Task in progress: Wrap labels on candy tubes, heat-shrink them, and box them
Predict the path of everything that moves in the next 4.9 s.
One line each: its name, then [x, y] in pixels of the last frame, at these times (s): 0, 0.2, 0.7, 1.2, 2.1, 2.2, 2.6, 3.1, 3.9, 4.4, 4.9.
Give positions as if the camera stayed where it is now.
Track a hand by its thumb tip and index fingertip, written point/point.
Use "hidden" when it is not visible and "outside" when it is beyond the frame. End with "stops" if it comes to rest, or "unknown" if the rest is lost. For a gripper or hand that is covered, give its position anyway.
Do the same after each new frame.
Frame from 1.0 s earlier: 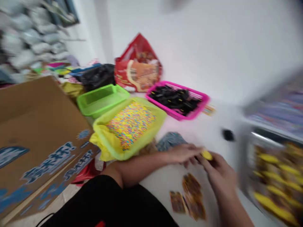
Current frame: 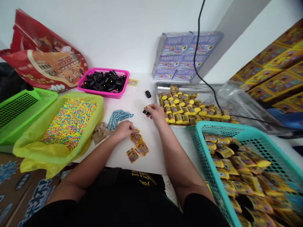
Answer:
black candy tube with yellow cap: [147, 111] [143, 115] [137, 123] [138, 118] [137, 118] [137, 118] [136, 118] [134, 118] [133, 117] [132, 120] [130, 120]
single yellow label sleeve: [135, 134] [135, 127] [133, 124] [135, 124] [134, 126] [133, 126] [133, 125] [131, 125] stops
left hand: [137, 132]/[133, 131] [137, 125]/[131, 124] [136, 122]/[134, 123] [137, 126]/[131, 128] [135, 124]/[133, 127] [135, 123]/[133, 126] [134, 121]/[133, 124] [132, 119]/[132, 122] [132, 118]/[131, 120] [131, 117]/[133, 120] [130, 117]/[129, 121]
right hand: [144, 107]/[147, 108] [140, 113]/[143, 112] [133, 125]/[135, 121] [137, 117]/[137, 115] [135, 115]/[138, 115] [135, 115]/[138, 115] [133, 116]/[137, 115] [131, 116]/[136, 115] [130, 115]/[134, 115] [130, 115]/[135, 115] [129, 120]/[132, 119]

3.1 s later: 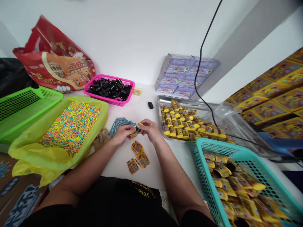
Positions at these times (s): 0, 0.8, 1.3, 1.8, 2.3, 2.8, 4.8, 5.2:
black candy tube with yellow cap: [138, 128] [137, 127] [136, 129] [134, 130] [134, 130] [133, 128] [130, 129] [129, 128]
single yellow label sleeve: [134, 134] [134, 132] [133, 133] [132, 133] [132, 133] [131, 128] [129, 132] [127, 129]
left hand: [137, 128]/[135, 131] [136, 127]/[134, 129] [136, 127]/[136, 129] [135, 127]/[133, 130] [133, 125]/[135, 127] [131, 123]/[131, 124] [130, 125]/[133, 123] [129, 122]/[131, 125]
right hand: [136, 125]/[141, 125] [135, 124]/[138, 125] [135, 124]/[139, 125] [133, 130]/[135, 128] [132, 132]/[132, 127] [131, 130]/[131, 124] [130, 132]/[130, 127] [132, 127]/[131, 126]

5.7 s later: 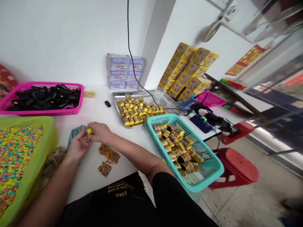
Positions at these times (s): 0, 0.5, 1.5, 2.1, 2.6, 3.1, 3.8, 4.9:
black candy tube with yellow cap: [89, 131] [160, 115] hidden hidden hidden hidden hidden hidden
single yellow label sleeve: [88, 134] [160, 115] hidden hidden hidden hidden hidden hidden
bunch of yellow label sleeves: [108, 158] [108, 158] [106, 165] [107, 165] [107, 166] [97, 174] [96, 171] [98, 159]
left hand: [84, 127]/[88, 129] [106, 141]/[103, 141] [96, 154]/[94, 153] [103, 174]/[101, 165] [103, 175]/[102, 163] [99, 182]/[94, 174] [101, 176]/[94, 169] [104, 156]/[102, 155]
right hand: [87, 135]/[86, 128] [154, 112]/[158, 115] [110, 162]/[111, 154] [110, 162]/[113, 157] [113, 163]/[114, 160] [103, 175]/[104, 166] [102, 170]/[102, 166] [105, 150]/[102, 145]

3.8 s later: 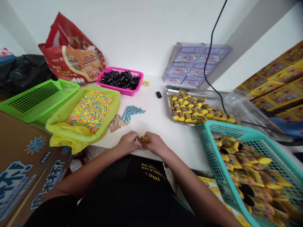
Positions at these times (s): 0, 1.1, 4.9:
bunch of yellow label sleeves: [143, 139] [147, 131] [145, 78]
left hand: [142, 147]/[138, 139] [147, 134]/[146, 132] [228, 176]/[237, 177]
right hand: [143, 143]/[145, 140] [152, 129]/[149, 124] [163, 154]/[170, 150]

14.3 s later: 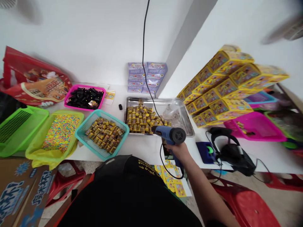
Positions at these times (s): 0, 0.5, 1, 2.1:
teal basket of sleeved tubes: [102, 134] [103, 140] [103, 142] hidden
blue heat gun: [169, 134] [190, 131] [137, 141] [134, 134]
right hand: [166, 145]/[168, 145] [176, 140]/[178, 139] [140, 153]/[142, 153] [135, 146]/[136, 145]

